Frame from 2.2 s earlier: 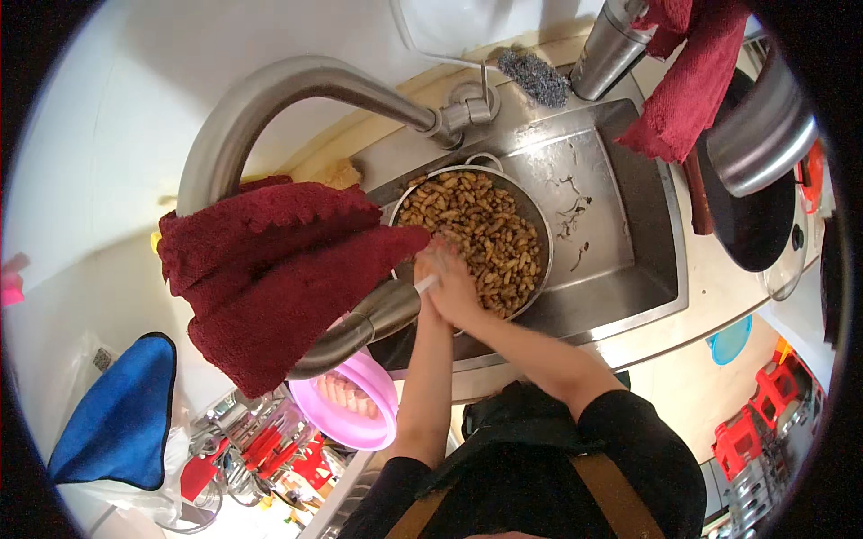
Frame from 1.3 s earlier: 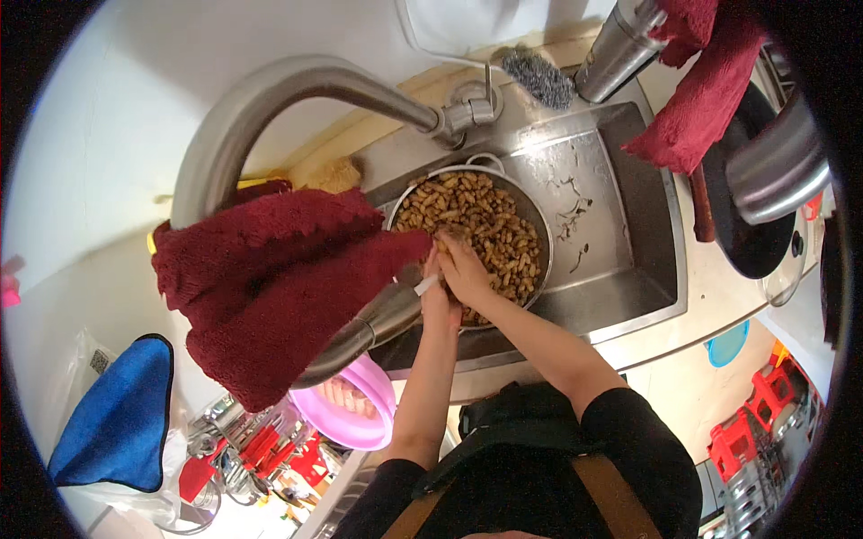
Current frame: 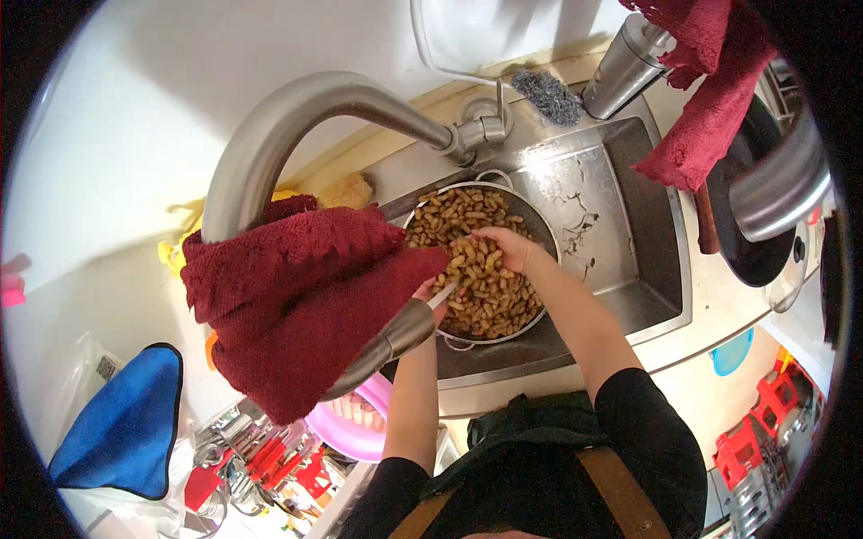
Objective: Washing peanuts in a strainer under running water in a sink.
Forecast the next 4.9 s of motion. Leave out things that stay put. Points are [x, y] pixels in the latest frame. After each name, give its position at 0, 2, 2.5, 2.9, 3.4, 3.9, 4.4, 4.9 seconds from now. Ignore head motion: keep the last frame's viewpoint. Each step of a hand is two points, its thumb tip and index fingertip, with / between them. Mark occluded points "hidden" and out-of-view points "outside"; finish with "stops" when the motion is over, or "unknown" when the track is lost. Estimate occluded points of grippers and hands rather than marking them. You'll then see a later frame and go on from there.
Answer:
bunch of peanuts in shells: [471, 261] [458, 268] [451, 265] [474, 255] [460, 260] [447, 276] [442, 292] [439, 282]
left hand: [431, 274]/[441, 261] [437, 274]/[444, 262] [417, 270]/[421, 264] [435, 265]/[444, 264] [422, 273]/[433, 263] [401, 284]/[411, 267] [400, 299]/[409, 283] [419, 268]/[435, 251]
right hand: [474, 231]/[460, 242] [442, 269]/[444, 251] [502, 225]/[508, 221] [488, 228]/[487, 230] [471, 230]/[456, 243] [456, 245]/[433, 251] [449, 267]/[436, 271] [435, 294]/[435, 272]

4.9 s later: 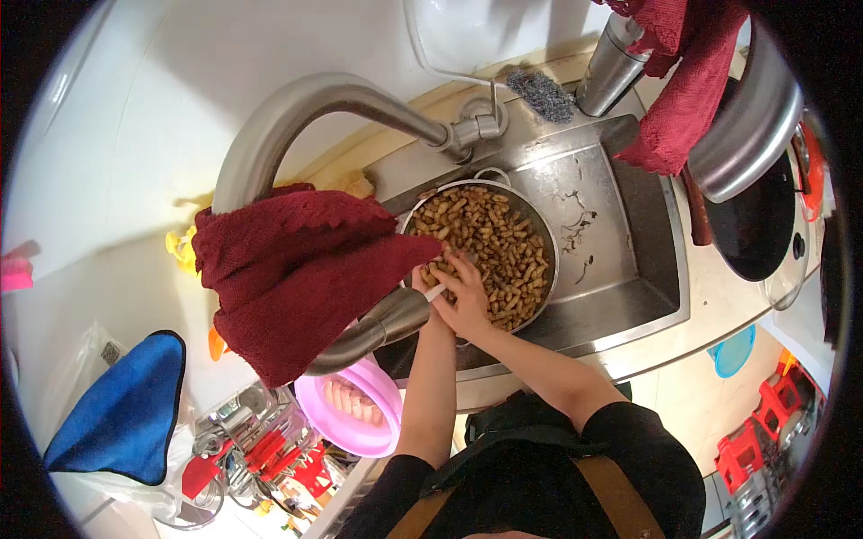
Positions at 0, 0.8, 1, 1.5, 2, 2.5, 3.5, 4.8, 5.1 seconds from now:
bunch of peanuts in shells: [442, 275] [454, 267] [460, 266] [484, 257] stops
left hand: [422, 262]/[439, 245] [422, 273]/[434, 255] [431, 255]/[443, 251] [445, 241]/[432, 218] [446, 218]/[431, 199] [469, 276]/[470, 251] [477, 246]/[471, 230] [423, 267]/[421, 264] [437, 267]/[430, 263]
right hand: [437, 287]/[438, 264] [442, 280]/[438, 262] [453, 257]/[460, 248] [497, 246]/[501, 234] [586, 324]/[590, 316] [588, 321]/[594, 325] [584, 318]/[592, 322] [600, 312]/[607, 315] [606, 315]/[613, 316]

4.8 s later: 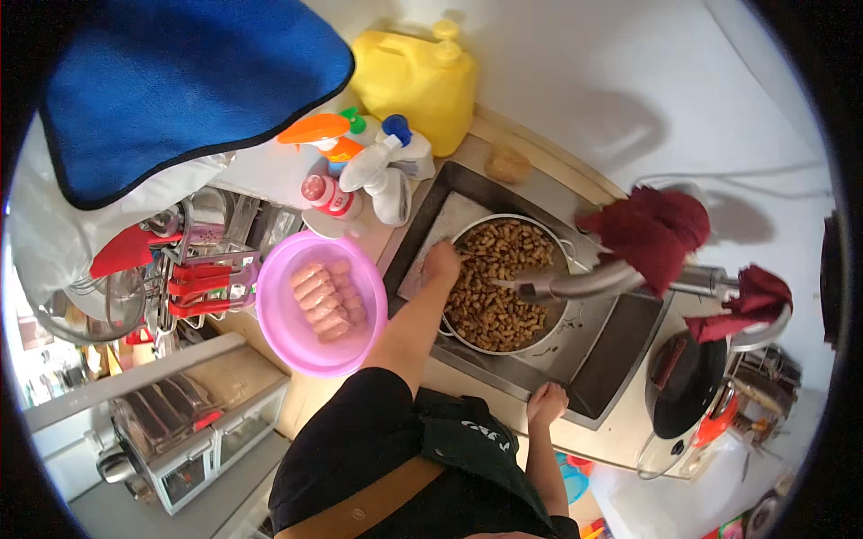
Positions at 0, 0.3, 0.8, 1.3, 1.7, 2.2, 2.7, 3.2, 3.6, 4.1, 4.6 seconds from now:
left hand: [450, 250]/[448, 246] [460, 259]/[455, 252] [480, 229]/[486, 227] [458, 241]/[455, 244] [443, 243]/[437, 244] [499, 274]/[499, 267] [432, 249]/[424, 248] [426, 247]/[419, 253] [488, 281]/[489, 278] [431, 289]/[423, 274] [419, 284]/[413, 273]
right hand: [545, 384]/[545, 389] [545, 388]/[546, 393] [539, 390]/[541, 395] [544, 390]/[543, 396] [543, 389]/[542, 394] [543, 384]/[543, 389] [542, 386]/[541, 392] [539, 388]/[539, 393] [539, 383]/[539, 388] [541, 354]/[548, 354] [530, 320]/[531, 321]

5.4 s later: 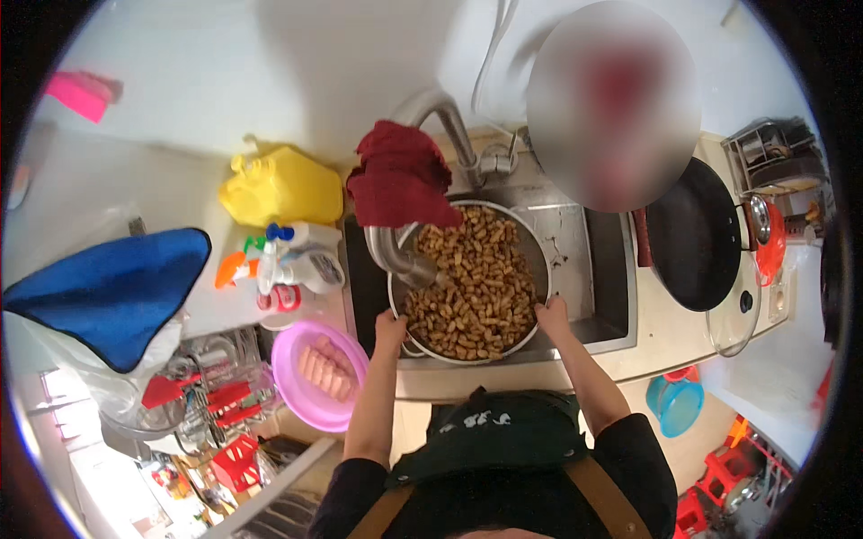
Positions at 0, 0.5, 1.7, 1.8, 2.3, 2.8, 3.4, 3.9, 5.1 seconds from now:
left hand: [403, 317]/[406, 315] [409, 315]/[412, 313] [461, 270]/[469, 287] [463, 269]/[470, 285] [475, 242]/[462, 219] [475, 284]/[477, 271] [499, 273]/[495, 264] [439, 277]/[441, 270] [433, 245]/[424, 236]
right hand: [537, 306]/[545, 313] [535, 300]/[537, 306] [572, 338]/[580, 329] [573, 338]/[581, 330] [572, 344]/[577, 337] [572, 343]/[579, 337] [570, 342]/[576, 336] [481, 298]/[481, 278] [557, 316]/[564, 304]

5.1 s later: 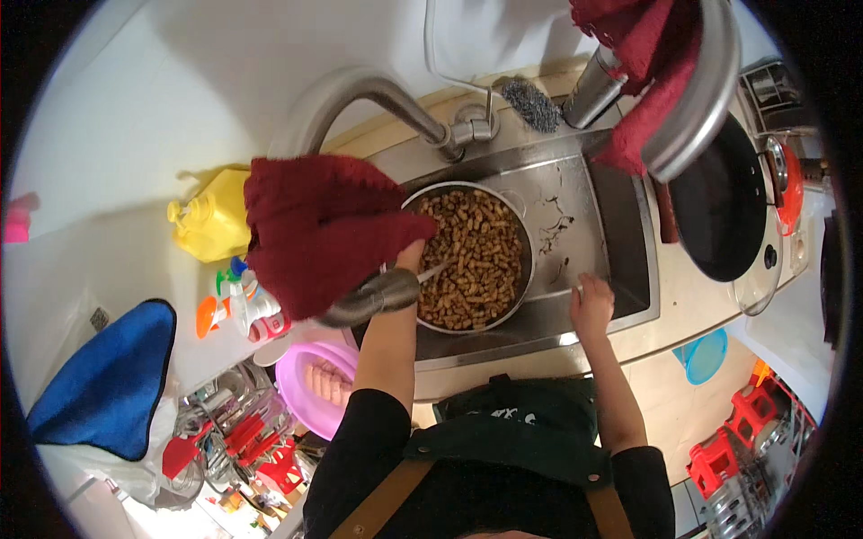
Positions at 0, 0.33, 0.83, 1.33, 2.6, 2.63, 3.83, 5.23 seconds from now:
bunch of peanuts in shells: [467, 259] [467, 259] [467, 259] [467, 259] [467, 259] [467, 259] [440, 261] [444, 255]
left hand: [425, 225]/[414, 216] [434, 223]/[422, 215] [452, 243]/[447, 231] [474, 257]/[476, 252] [429, 241]/[414, 228] [426, 238]/[411, 226] [389, 263]/[407, 250] [415, 246]/[427, 236]
right hand: [572, 290]/[579, 276] [502, 229]/[497, 219] [488, 213]/[490, 214] [497, 260]/[498, 255] [483, 216]/[488, 213] [478, 218]/[485, 217] [453, 232]/[436, 237] [420, 259]/[419, 241]

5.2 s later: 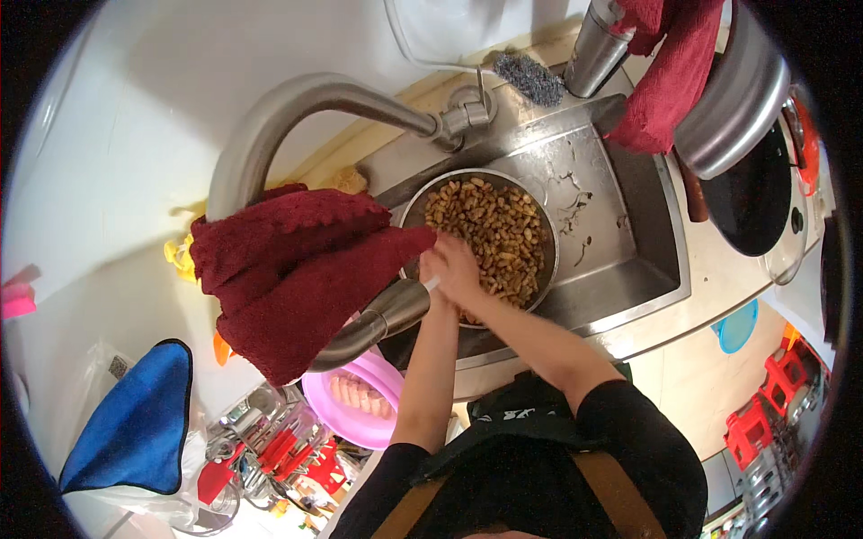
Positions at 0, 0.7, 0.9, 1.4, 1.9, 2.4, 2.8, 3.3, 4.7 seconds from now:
bunch of peanuts in shells: [456, 251] [456, 249] [460, 246] [466, 252] [475, 246] [455, 238] [456, 247] [453, 255] [447, 259]
left hand: [425, 245]/[436, 233] [428, 249]/[440, 235] [430, 247]/[441, 234] [453, 245]/[450, 237] [439, 222]/[443, 224] [426, 233]/[437, 231] [412, 247]/[430, 234] [428, 245]/[436, 240] [416, 259]/[425, 241]
right hand: [431, 259]/[428, 239] [438, 265]/[433, 244] [440, 250]/[436, 235] [483, 240]/[496, 223] [513, 208]/[512, 207] [469, 208]/[468, 216] [466, 220]/[449, 226] [455, 237]/[451, 232] [428, 271]/[424, 251]

